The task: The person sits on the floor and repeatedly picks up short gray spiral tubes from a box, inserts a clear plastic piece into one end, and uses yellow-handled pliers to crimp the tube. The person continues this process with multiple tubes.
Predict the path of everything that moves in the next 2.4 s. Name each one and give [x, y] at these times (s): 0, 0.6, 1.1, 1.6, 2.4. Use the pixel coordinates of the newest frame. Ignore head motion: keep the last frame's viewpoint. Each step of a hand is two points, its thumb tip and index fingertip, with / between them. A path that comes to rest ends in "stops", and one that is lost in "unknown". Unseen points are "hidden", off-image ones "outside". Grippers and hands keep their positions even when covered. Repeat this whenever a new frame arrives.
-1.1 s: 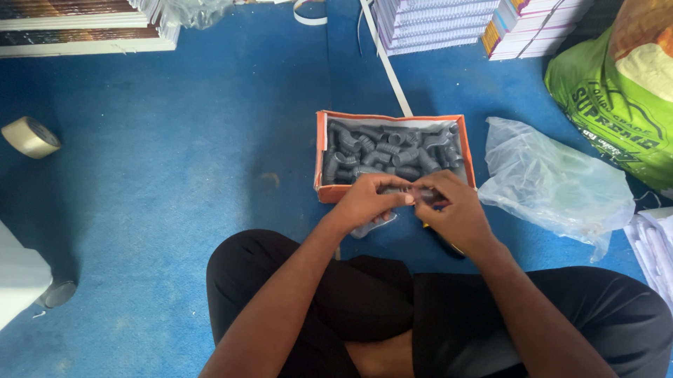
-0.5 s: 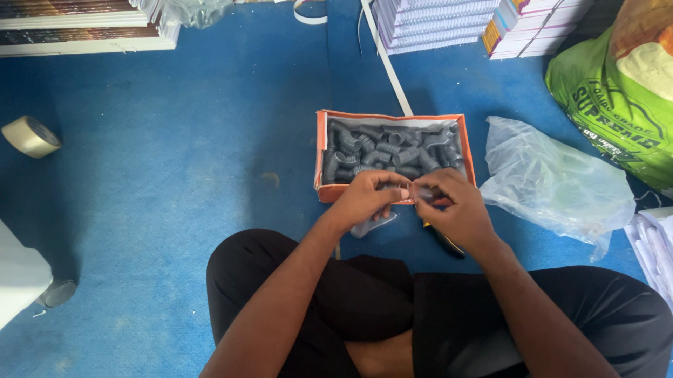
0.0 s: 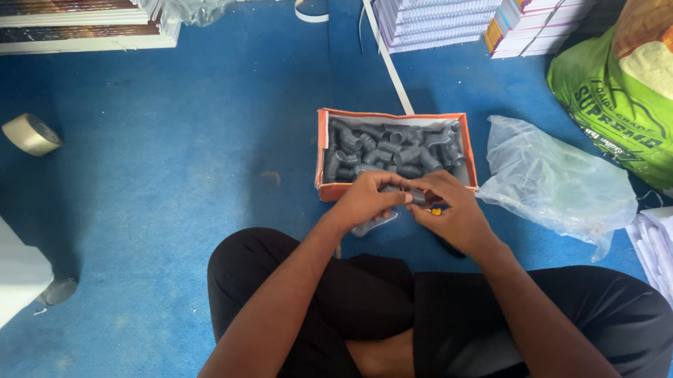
right hand: [412, 210]/[407, 183] [417, 206]/[413, 187] [420, 199]/[420, 180] [414, 203]/[414, 183] [413, 210]/[410, 188]

